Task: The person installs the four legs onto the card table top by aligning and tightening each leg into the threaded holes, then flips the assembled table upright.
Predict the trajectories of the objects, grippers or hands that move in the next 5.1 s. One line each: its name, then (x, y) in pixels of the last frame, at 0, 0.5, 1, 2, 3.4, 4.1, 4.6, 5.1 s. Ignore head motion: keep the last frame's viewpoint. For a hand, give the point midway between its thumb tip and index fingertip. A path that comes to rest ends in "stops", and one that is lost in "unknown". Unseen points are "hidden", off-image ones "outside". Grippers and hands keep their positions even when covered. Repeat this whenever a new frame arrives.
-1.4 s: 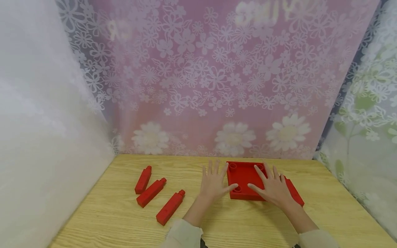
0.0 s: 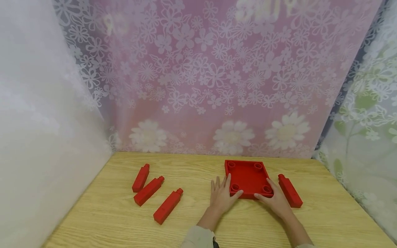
red square table top: (247, 178) (245, 180) (240, 183) (234, 186) (222, 193) stops
left hand: (240, 181) (238, 183) (233, 186) (226, 190) unknown
right hand: (264, 185) (263, 186) (259, 190) (252, 192) (239, 200) (237, 202) (238, 202) (244, 202)

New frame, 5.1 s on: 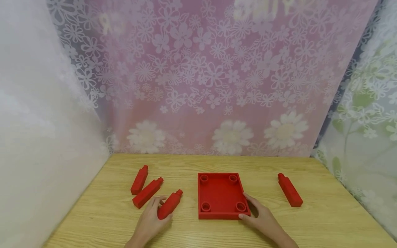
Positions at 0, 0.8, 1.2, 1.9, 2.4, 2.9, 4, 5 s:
red table leg: (169, 205) (169, 204) (171, 202) (174, 190) (181, 181) (188, 170) (199, 165) (203, 166)
left hand: (174, 205) (171, 208) (172, 204) (175, 191) (181, 179) (188, 167) (204, 156) (208, 158)

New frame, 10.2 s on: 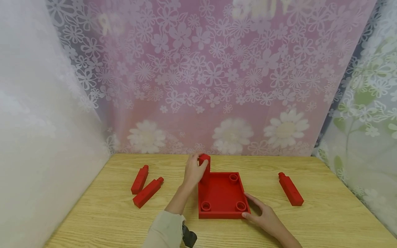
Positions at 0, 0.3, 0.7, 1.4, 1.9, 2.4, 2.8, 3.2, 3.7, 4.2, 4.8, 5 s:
left hand: (210, 156) (211, 155) (209, 157) (210, 155) (210, 157) (210, 157) (210, 155) (210, 157) (210, 158) (210, 159) (184, 166) (171, 171)

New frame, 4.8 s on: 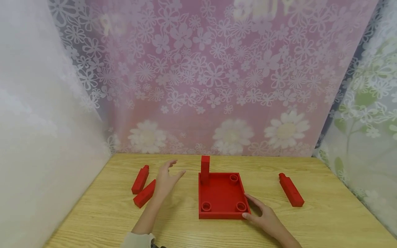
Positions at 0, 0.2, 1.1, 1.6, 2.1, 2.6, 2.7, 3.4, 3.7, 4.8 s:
red table leg: (146, 194) (146, 194) (149, 192) (148, 192) (148, 191) (147, 189) (147, 188) (158, 180) (165, 176) (185, 166)
left hand: (186, 165) (173, 170) (147, 193) (148, 196) (147, 196) (146, 192) (146, 190) (155, 180) (160, 175) (178, 161)

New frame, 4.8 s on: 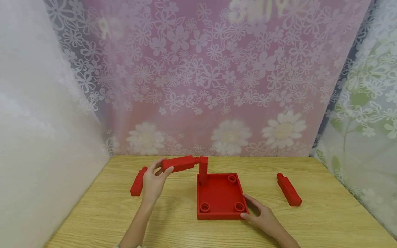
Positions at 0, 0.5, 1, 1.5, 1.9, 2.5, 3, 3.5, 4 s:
red table leg: (180, 164) (191, 161) (202, 158) (215, 158) (222, 158) (227, 166) (230, 168) (232, 168) (234, 167)
left hand: (175, 162) (186, 158) (201, 153) (216, 151) (226, 151) (233, 156) (237, 159) stops

